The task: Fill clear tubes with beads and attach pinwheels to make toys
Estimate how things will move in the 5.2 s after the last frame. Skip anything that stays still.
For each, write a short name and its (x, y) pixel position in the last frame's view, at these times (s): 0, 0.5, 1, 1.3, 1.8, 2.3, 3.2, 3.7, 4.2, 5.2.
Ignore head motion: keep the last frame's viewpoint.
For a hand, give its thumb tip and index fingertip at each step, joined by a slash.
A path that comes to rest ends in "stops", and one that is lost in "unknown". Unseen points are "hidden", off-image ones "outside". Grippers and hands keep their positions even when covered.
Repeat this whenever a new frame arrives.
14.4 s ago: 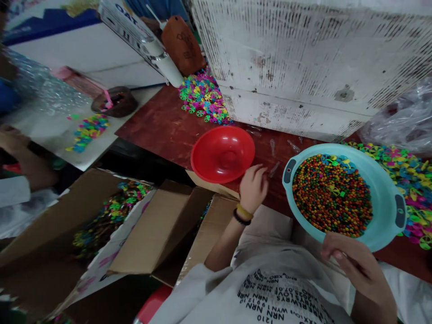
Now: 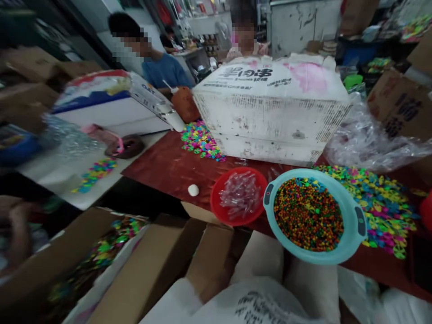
clear plastic tube: hidden hidden hidden hidden (283, 197) hidden hidden hidden hidden (301, 185)
clear plastic tube: hidden hidden hidden hidden (324, 201) (318, 201) (308, 202) hidden hidden (319, 212)

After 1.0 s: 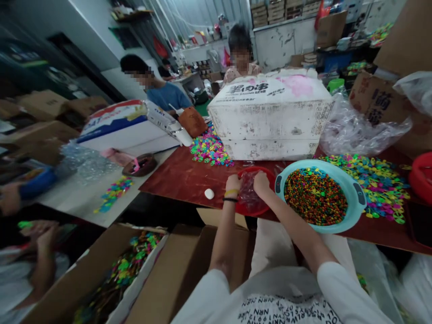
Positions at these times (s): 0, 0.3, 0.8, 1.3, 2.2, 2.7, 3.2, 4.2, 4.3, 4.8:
clear plastic tube: hidden hidden (291, 183) hidden hidden hidden hidden (304, 172) (304, 172) (290, 175)
clear plastic tube: hidden hidden (327, 183) (322, 185) (314, 189) hidden hidden (324, 195) (325, 198) hidden
left hand: (245, 177)/(244, 179) (240, 179)/(239, 182) (284, 187)/(286, 182) (308, 206)/(308, 208) (304, 198)/(305, 200) (310, 202)/(311, 205) (308, 206)/(311, 209) (305, 183)/(308, 176) (304, 183)/(307, 176) (293, 179)/(293, 173)
right hand: (251, 176)/(256, 174) (254, 180)/(255, 179) (332, 182)/(330, 184) (325, 203)/(322, 205) (320, 190)/(320, 193) (315, 190)/(316, 193) (314, 195)/(310, 198) (328, 196)/(323, 196) (329, 197)/(325, 198) (299, 191)/(299, 189)

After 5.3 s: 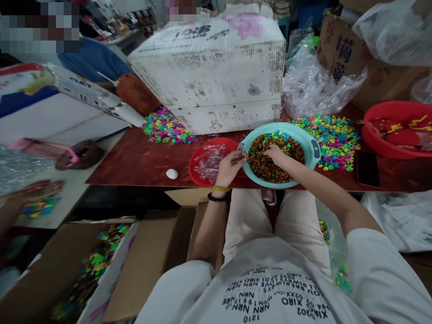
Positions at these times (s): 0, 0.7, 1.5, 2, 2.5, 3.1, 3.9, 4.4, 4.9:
clear plastic tube: (244, 155) (250, 151) hidden hidden (265, 161) stops
clear plastic tube: hidden (276, 151) (286, 153) (286, 156) (288, 155) (288, 154) (286, 157) (287, 166) (287, 166)
left hand: (247, 159)/(244, 153) (255, 158)/(253, 153) (258, 157)/(262, 157) (235, 227)/(234, 231) unknown

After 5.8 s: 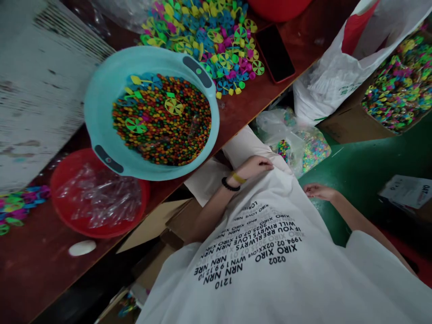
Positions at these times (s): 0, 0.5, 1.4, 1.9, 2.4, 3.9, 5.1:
clear plastic tube: (157, 145) hidden hidden hidden hidden (144, 130) (151, 119)
clear plastic tube: (194, 127) hidden hidden (193, 118) hidden (160, 123) (162, 113)
left hand: (272, 168)/(273, 171) (270, 165)/(270, 166) (155, 149)/(165, 153) (168, 153)/(177, 154) (184, 155)/(184, 149) (119, 138)/(124, 124) unknown

